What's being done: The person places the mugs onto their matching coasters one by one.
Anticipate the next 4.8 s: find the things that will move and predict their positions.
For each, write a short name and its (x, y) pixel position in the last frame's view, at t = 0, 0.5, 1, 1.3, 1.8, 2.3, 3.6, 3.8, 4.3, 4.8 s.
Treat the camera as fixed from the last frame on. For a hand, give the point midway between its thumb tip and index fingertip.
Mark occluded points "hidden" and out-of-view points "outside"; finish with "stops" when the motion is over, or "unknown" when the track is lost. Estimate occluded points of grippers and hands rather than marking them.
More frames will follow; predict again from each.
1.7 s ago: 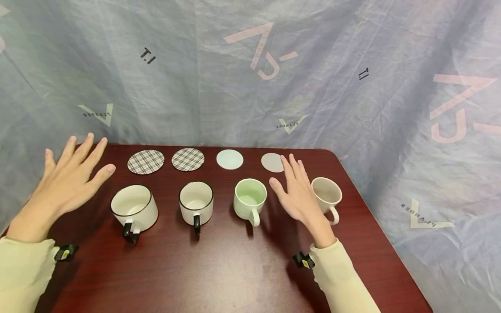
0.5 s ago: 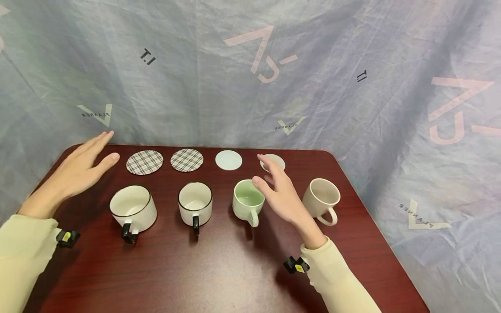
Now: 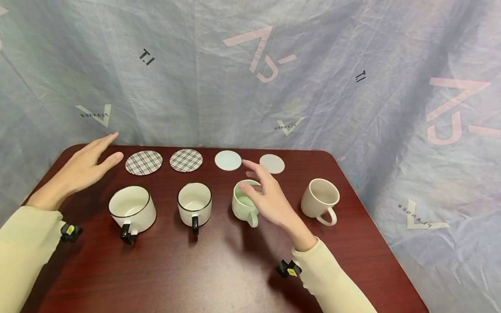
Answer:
left hand: (120, 143) (122, 142) (124, 145) (126, 149) (127, 152) (128, 156) (130, 160) stops
right hand: (241, 173) (230, 178) (215, 183) (204, 187) (191, 191) (179, 198) (156, 216) (154, 219) (151, 223) (149, 227)

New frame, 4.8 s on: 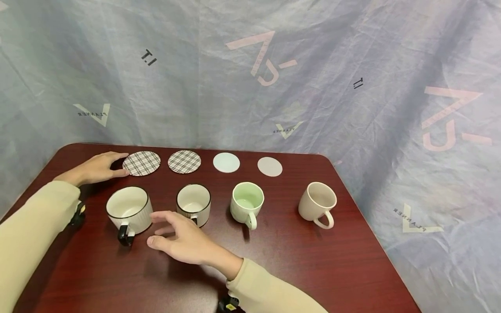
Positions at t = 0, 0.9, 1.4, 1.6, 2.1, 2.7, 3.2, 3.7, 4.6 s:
right hand: (148, 228) (138, 235) (132, 236) (127, 236) (119, 238) (112, 238) (112, 234) (112, 234) (118, 231)

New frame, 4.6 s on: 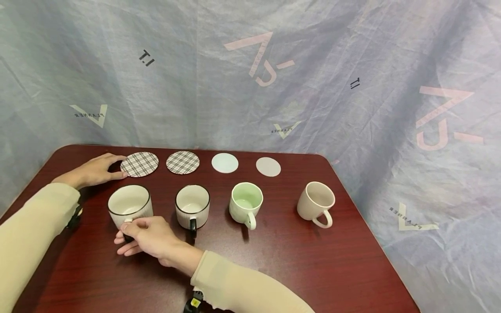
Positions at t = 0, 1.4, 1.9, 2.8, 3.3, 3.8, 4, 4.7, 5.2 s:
large white mug with black rim and handle: (131, 208) (132, 178) (133, 169) (136, 156) (136, 152) stops
right hand: (117, 232) (122, 201) (123, 190) (125, 176) (125, 170) (128, 164) stops

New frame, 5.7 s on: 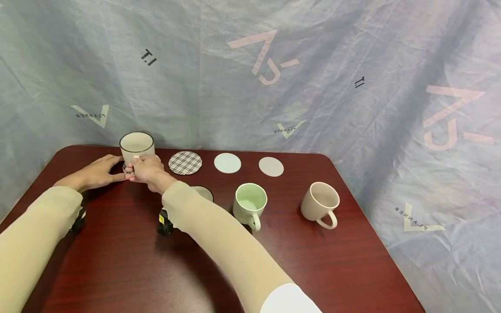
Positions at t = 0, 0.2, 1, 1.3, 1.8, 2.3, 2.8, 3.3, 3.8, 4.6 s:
left hand: (125, 166) (124, 166) (125, 167) (125, 167) (125, 167) (125, 167) (125, 167) (120, 161) (120, 151) (147, 149)
right hand: (128, 163) (127, 164) (126, 165) (127, 164) (126, 165) (132, 166) (144, 156) (175, 145) (196, 150) (219, 164)

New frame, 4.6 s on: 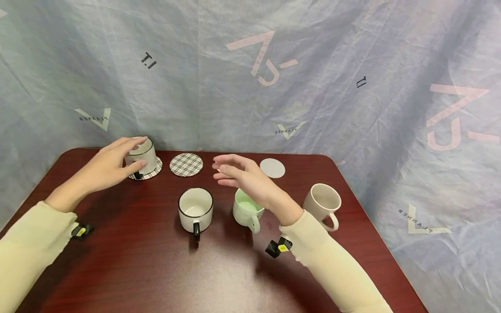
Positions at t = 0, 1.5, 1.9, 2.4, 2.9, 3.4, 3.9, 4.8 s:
left hand: (147, 151) (171, 158) (175, 158) (178, 161) (179, 161) (178, 163) stops
right hand: (217, 165) (228, 185) (227, 190) (225, 196) (222, 200) (219, 205) (218, 210) (215, 214)

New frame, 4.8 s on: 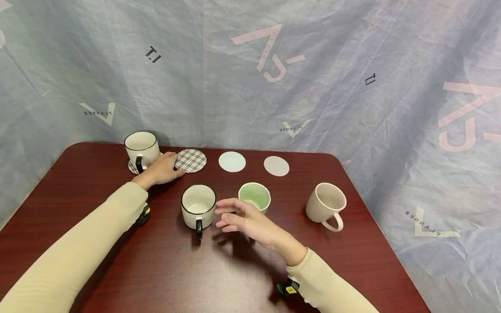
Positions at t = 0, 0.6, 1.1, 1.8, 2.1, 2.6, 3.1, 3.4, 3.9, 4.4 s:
right hand: (218, 212) (216, 217) (209, 225) (201, 229) (197, 231) stops

